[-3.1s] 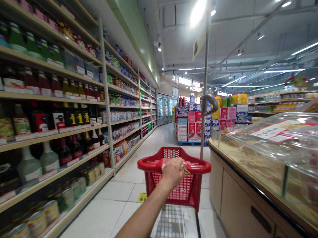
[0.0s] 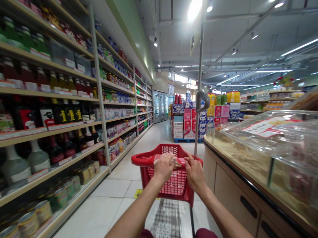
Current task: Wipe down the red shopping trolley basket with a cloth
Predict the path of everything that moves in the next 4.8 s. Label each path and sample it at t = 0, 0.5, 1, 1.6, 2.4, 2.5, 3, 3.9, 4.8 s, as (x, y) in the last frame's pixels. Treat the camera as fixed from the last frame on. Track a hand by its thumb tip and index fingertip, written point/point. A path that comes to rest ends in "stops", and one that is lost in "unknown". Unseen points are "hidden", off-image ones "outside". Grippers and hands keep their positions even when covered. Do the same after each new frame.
crumpled white cloth: (174, 162) (177, 164) (162, 158) (183, 164) (165, 162) (175, 165) (182, 172) (171, 172) (195, 176)
left hand: (171, 160)/(172, 156) (173, 161)/(175, 157) (166, 158)/(168, 154) (179, 165)/(181, 159) (163, 160)/(164, 157) (173, 164)/(174, 160) (180, 169)/(182, 168) (176, 172)/(178, 167) (186, 176)/(191, 170)
right hand: (188, 162)/(187, 152) (187, 165)/(185, 155) (188, 167)/(186, 156) (188, 167)/(187, 156) (195, 162)/(193, 154) (197, 159)/(195, 153) (193, 165)/(188, 158) (214, 166)/(209, 163) (192, 177)/(196, 167)

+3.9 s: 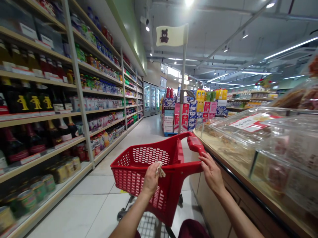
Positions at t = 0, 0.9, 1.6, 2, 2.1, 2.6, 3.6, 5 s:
red shopping trolley: (154, 174) (155, 176) (156, 174) (157, 174) (158, 174) (159, 173) (158, 175) (159, 170)
crumpled white cloth: (160, 169) (184, 173) (203, 156) (207, 152) (210, 152) (214, 151) (192, 164) (174, 158)
left hand: (165, 169)/(167, 163) (175, 174)/(180, 166) (154, 178)/(155, 170) (156, 180)/(158, 169) (156, 179)/(157, 169) (157, 182)/(159, 169) (154, 185)/(159, 170) (129, 184)/(130, 171)
right hand: (204, 162)/(199, 159) (182, 174)/(186, 163) (204, 162)/(200, 154) (211, 156)/(208, 149) (210, 157)/(209, 151) (217, 155)/(214, 149) (196, 160)/(194, 153) (176, 168)/(169, 158)

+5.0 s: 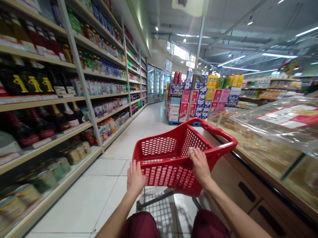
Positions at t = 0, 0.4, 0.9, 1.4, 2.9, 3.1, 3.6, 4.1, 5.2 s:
red shopping trolley: (172, 161) (174, 156) (174, 156) (174, 157) (171, 157) stops
crumpled white cloth: (191, 151) (148, 161) (156, 164) (168, 159) (190, 156) (194, 168) (214, 149) (225, 137) (214, 141)
left hand: (142, 174)/(142, 162) (138, 176)/(143, 163) (136, 176)/(142, 162) (144, 172)/(148, 157) (172, 165)/(174, 153) (171, 168)/(175, 154) (170, 167)/(174, 154) (169, 169)/(174, 154) (170, 171)/(174, 155)
right hand: (193, 161)/(185, 151) (149, 170)/(143, 164) (161, 175)/(154, 170) (172, 175)/(166, 170) (197, 168)/(191, 161) (202, 174)/(194, 167) (222, 160)/(219, 150) (228, 146)/(221, 138) (220, 149)/(211, 142)

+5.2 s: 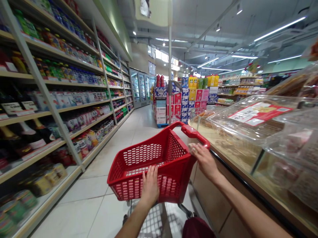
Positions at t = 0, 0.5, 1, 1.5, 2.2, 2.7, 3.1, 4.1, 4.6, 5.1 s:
crumpled white cloth: (192, 147) (209, 143) (193, 147) (189, 150) (190, 150) (205, 142) (210, 147) (190, 169) (198, 159) (202, 141)
right hand: (198, 155)/(190, 149) (210, 151)/(204, 143) (197, 155)/(190, 148) (196, 158)/(188, 153) (199, 156)/(190, 150) (204, 152)/(197, 145) (209, 161)/(204, 151) (196, 178)/(188, 171) (206, 168)/(200, 159) (203, 151)/(197, 143)

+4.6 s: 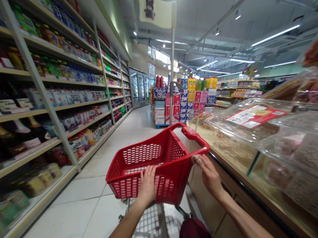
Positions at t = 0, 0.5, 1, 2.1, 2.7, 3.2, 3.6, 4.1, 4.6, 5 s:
crumpled white cloth: (196, 159) (200, 142) (197, 145) (191, 149) (195, 146) (194, 148) (188, 151) (178, 156) (189, 148) (187, 149)
right hand: (203, 168)/(197, 160) (201, 151)/(195, 144) (199, 152)/(193, 146) (194, 155)/(188, 150) (195, 155)/(189, 149) (195, 157)/(189, 150) (190, 159)/(183, 153) (185, 162)/(177, 158) (188, 158)/(181, 151) (186, 159)/(178, 154)

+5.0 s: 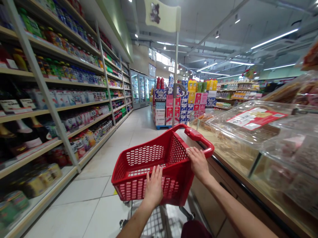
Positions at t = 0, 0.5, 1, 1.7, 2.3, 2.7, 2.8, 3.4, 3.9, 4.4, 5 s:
crumpled white cloth: (188, 151) (179, 159) (174, 165) (171, 166) (148, 170) (155, 168) (138, 172) (150, 169) (149, 169) (146, 169) (146, 171)
left hand: (156, 189)/(161, 168) (157, 189)/(161, 169) (173, 168)/(174, 158) (168, 170)/(170, 160) (150, 170)/(153, 166) (153, 171)/(157, 166) (143, 172)/(146, 167) (150, 171)/(153, 165) (148, 171)/(151, 166) (145, 173)/(149, 168) (139, 178)/(144, 172)
right hand: (188, 161)/(180, 155) (181, 167)/(174, 160) (178, 165)/(174, 152) (175, 166)/(170, 162) (178, 166)/(174, 159) (178, 169)/(172, 162) stops

